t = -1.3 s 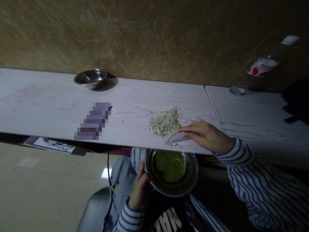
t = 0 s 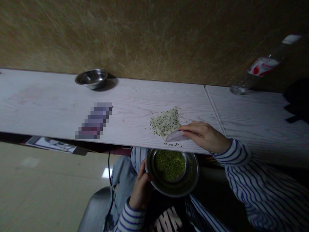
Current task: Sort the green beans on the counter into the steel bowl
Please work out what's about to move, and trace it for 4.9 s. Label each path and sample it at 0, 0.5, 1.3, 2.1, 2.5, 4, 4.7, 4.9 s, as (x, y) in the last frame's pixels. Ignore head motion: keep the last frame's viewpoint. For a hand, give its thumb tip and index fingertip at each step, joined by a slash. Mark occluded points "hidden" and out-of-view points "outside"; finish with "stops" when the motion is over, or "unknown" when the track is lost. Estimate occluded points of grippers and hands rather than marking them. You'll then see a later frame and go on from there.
clear plastic scraper: (177, 135) (172, 132) (173, 127) (178, 132) (178, 132) (181, 135) (178, 134) (177, 134)
right hand: (184, 132)/(175, 131) (178, 128)/(169, 126) (179, 124)/(171, 122) (185, 128)/(177, 126) (184, 128)/(176, 126) (187, 131)/(178, 129) (184, 130)/(175, 128) (183, 130)/(175, 128)

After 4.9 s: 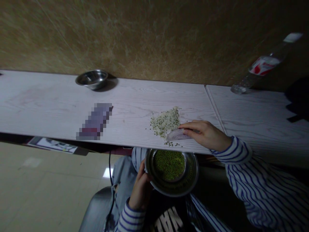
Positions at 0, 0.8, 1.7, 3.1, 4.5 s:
clear plastic scraper: (178, 134) (172, 125) (172, 130) (171, 131) (177, 140)
right hand: (183, 130)/(175, 128) (178, 121)/(170, 119) (178, 126)/(171, 123) (176, 127)/(168, 125) (183, 139)/(178, 134)

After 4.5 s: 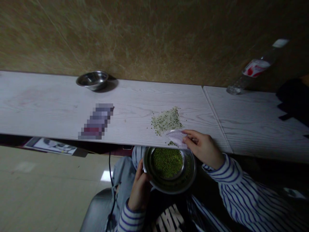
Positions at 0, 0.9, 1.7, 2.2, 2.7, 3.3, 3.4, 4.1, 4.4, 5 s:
clear plastic scraper: (178, 138) (173, 140) (193, 139) (181, 133) (146, 129) (162, 122) (163, 121) (184, 104) (176, 109) (167, 98)
steel bowl of green beans: (169, 168) (165, 169) (167, 169) (165, 167) (154, 165) (158, 162) stops
left hand: (151, 173)/(148, 157) (145, 177)/(143, 160) (150, 174)/(147, 160) (147, 170)/(144, 157) (140, 167)/(135, 153) (141, 162)/(138, 151) stops
right hand: (183, 137)/(178, 132) (180, 142)/(176, 136) (194, 137)/(192, 131) (183, 134)/(182, 123) (150, 131)/(143, 124) (167, 124)/(160, 118) (168, 122)/(162, 117) (184, 103)/(182, 99) (177, 107)/(174, 104) (167, 97)/(165, 94)

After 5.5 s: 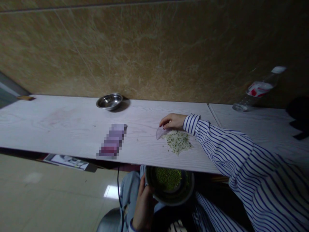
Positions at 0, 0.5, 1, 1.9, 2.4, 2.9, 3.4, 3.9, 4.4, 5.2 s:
clear plastic scraper: (162, 131) (173, 135) (194, 125) (181, 138) (175, 140) (176, 142) (189, 155) (186, 157) (186, 157) (178, 161)
steel bowl of green beans: (169, 183) (173, 183) stops
pile of mixed rice and green beans: (178, 141) (179, 142) (178, 141) (175, 141) (172, 144) (173, 145) stops
left hand: (153, 183)/(149, 169) (155, 184)/(151, 168) (158, 184)/(153, 169) (160, 188)/(156, 173) (158, 187)/(154, 171) (159, 188)/(154, 171) (159, 188)/(155, 172) stops
right hand: (163, 128)/(158, 128) (174, 130)/(169, 131) (195, 124)/(193, 120) (182, 136)/(179, 132) (175, 140)/(172, 135) (178, 143)/(174, 137) (193, 155)/(187, 150) (191, 156)/(186, 151) (191, 157)/(186, 152) (183, 160)/(176, 155)

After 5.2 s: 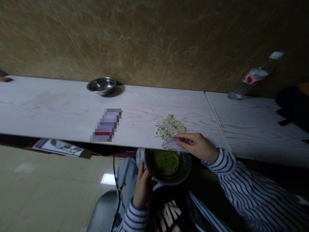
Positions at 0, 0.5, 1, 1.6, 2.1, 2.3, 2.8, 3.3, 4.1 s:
clear plastic scraper: (172, 143) (180, 141) (172, 134) (180, 125) (176, 125) (174, 128) (179, 132) (180, 134) (187, 135)
right hand: (178, 142)/(171, 138) (185, 140)/(180, 137) (178, 134)/(171, 131) (183, 123)/(178, 120) (180, 123)/(176, 120) (179, 127)/(174, 124) (185, 131)/(180, 128) (184, 133)/(179, 129) (193, 132)/(188, 131)

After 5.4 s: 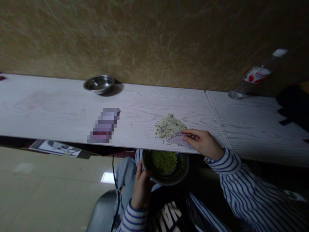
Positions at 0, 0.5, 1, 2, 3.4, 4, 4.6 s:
clear plastic scraper: (179, 139) (175, 138) (172, 137) (175, 137) (145, 109) (145, 116) (152, 125)
steel bowl of green beans: (166, 166) (165, 165) (164, 165) (164, 165) (158, 166) (162, 167) (163, 166)
left hand: (151, 169)/(147, 156) (151, 170)/(146, 156) (150, 171)/(146, 156) (149, 170)/(145, 156) (143, 171)/(138, 156) (145, 173)/(141, 158) (145, 172)/(141, 157)
right hand: (184, 137)/(179, 133) (180, 136)/(175, 132) (176, 135)/(171, 132) (177, 136)/(173, 131) (147, 107)/(142, 105) (148, 114)/(143, 112) (154, 120)/(149, 121)

